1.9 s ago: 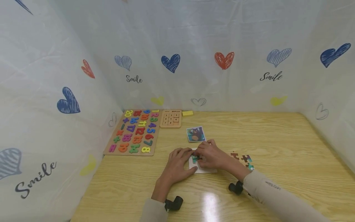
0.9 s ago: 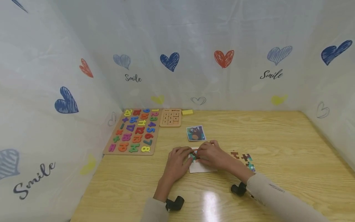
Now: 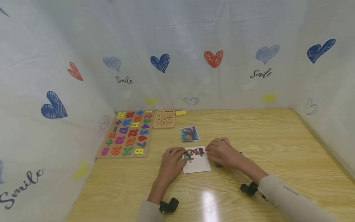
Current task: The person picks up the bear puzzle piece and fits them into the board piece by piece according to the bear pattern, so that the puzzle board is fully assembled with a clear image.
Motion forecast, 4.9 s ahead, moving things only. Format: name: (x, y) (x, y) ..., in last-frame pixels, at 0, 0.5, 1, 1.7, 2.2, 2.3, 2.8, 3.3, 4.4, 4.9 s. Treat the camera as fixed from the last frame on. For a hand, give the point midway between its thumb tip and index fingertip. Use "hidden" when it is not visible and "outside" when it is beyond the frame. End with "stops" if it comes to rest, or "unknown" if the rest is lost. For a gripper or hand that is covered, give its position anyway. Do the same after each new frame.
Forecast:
brown and orange center puzzle piece: hidden hidden hidden (229, 153) (229, 153) (229, 153) (229, 153) (226, 152) (213, 151) (207, 152)
right hand: (207, 155) (215, 155) (221, 154) (227, 156) (228, 157) (229, 157) (229, 156) (226, 155) (212, 154) (207, 155)

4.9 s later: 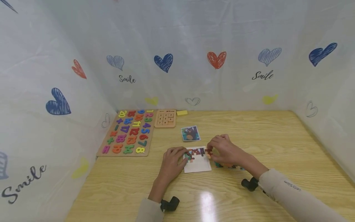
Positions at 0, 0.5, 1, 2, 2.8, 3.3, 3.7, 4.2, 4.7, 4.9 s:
brown and orange center puzzle piece: (209, 152) (205, 153) (202, 154) (197, 156) stops
right hand: (208, 155) (204, 156) (201, 157) (197, 157) (195, 158) (194, 160) (193, 160) (193, 161) (197, 158) (205, 157)

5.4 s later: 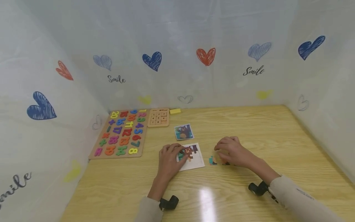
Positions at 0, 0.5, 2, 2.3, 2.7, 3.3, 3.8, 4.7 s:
dark brown and purple puzzle piece: (233, 152) (234, 152) (230, 150) (230, 149) (228, 148) (222, 148) (217, 148) (209, 149)
right hand: (216, 153) (230, 153) (233, 152) (232, 151) (230, 151) (224, 151) (219, 151) (211, 151)

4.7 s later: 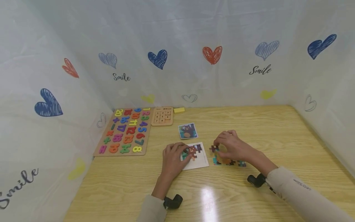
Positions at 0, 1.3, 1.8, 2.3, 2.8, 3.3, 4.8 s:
dark brown and purple puzzle piece: (214, 149) (205, 151) (201, 151) stops
left hand: (189, 152) (189, 152) (189, 152) (188, 152) (189, 152) (189, 152) (197, 158)
right hand: (215, 151) (205, 153) (202, 155) (200, 155) (199, 156) (198, 156) (218, 160)

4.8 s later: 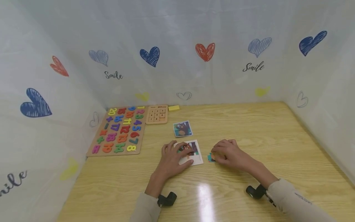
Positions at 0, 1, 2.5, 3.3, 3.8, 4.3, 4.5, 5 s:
turquoise corner puzzle piece: (211, 158) (210, 158) (198, 154) (190, 155) (185, 157) (182, 158) stops
left hand: (191, 156) (179, 156) (179, 158) unknown
right hand: (212, 157) (212, 160) (199, 157) (190, 158) (185, 159) (183, 161) (182, 161) (180, 164)

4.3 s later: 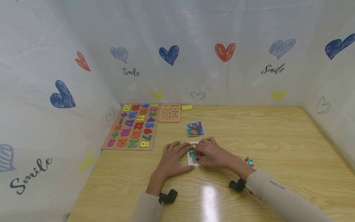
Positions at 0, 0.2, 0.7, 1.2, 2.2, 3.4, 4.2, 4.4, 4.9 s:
peach and brown edge puzzle piece: hidden hidden hidden hidden hidden (234, 159) (226, 156) (223, 156) (217, 156)
right hand: (196, 160) (195, 161) (193, 163) (197, 158) (232, 159) (236, 162) (226, 159) (224, 159) (218, 159)

